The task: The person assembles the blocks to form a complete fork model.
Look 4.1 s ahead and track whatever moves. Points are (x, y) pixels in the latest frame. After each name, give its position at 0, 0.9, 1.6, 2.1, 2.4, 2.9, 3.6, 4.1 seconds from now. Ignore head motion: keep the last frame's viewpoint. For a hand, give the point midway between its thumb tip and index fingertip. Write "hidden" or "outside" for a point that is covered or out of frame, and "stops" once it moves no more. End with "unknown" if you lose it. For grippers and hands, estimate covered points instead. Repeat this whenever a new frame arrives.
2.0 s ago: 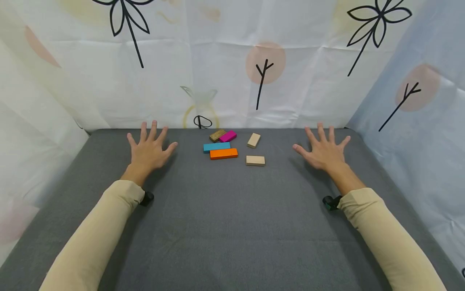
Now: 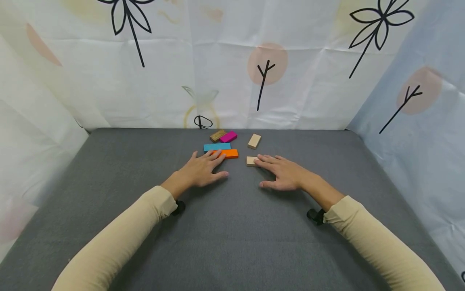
long orange block: (225, 154) hidden (229, 167) (230, 169) (231, 169) (232, 168) stops
short pale wooden block: (256, 162) (256, 165) (254, 172) (252, 178) (252, 180) (252, 181) (247, 189) (247, 189)
right hand: (257, 173) (257, 178) (257, 183) (256, 188) (256, 188) (255, 186) (250, 194) (249, 193)

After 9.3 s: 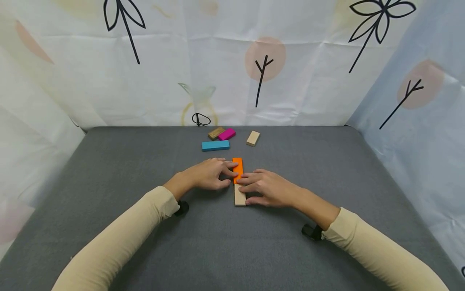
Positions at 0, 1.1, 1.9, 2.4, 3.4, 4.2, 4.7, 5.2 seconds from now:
long blue block: (216, 145) (216, 145) (217, 146) (222, 147) hidden (236, 154) stops
left hand: (233, 178) (230, 166) (211, 151) (215, 153) unknown

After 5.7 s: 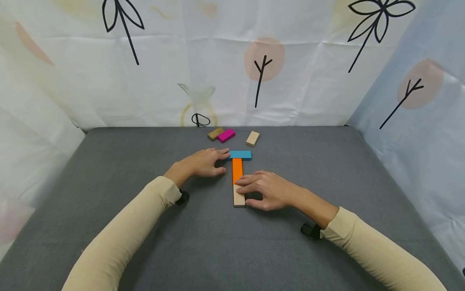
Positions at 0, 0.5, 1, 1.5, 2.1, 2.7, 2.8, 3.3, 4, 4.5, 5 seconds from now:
short brown block: (216, 133) (216, 133) (216, 133) (216, 133) (211, 138) (210, 142) (210, 143) (214, 145) (214, 145) (215, 145) (218, 145)
left hand: (227, 162) (227, 162) (220, 148) (215, 140) (210, 147) (208, 147) (208, 149) (211, 147) (211, 146) (213, 146) (216, 146)

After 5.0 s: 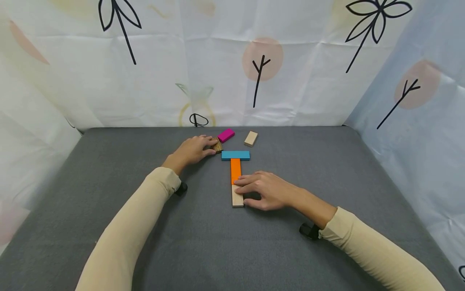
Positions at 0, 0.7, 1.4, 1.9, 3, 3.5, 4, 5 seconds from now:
short magenta block: (227, 135) (229, 135) (231, 135) (232, 135) (232, 135) (232, 135) (233, 134) (236, 138)

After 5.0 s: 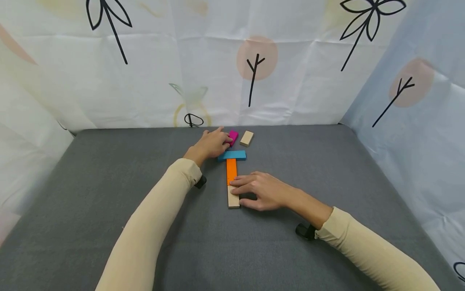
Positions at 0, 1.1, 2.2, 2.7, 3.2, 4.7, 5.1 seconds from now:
left hand: (230, 143) (232, 141) (231, 144) (230, 144) (231, 146) (229, 172) (229, 173)

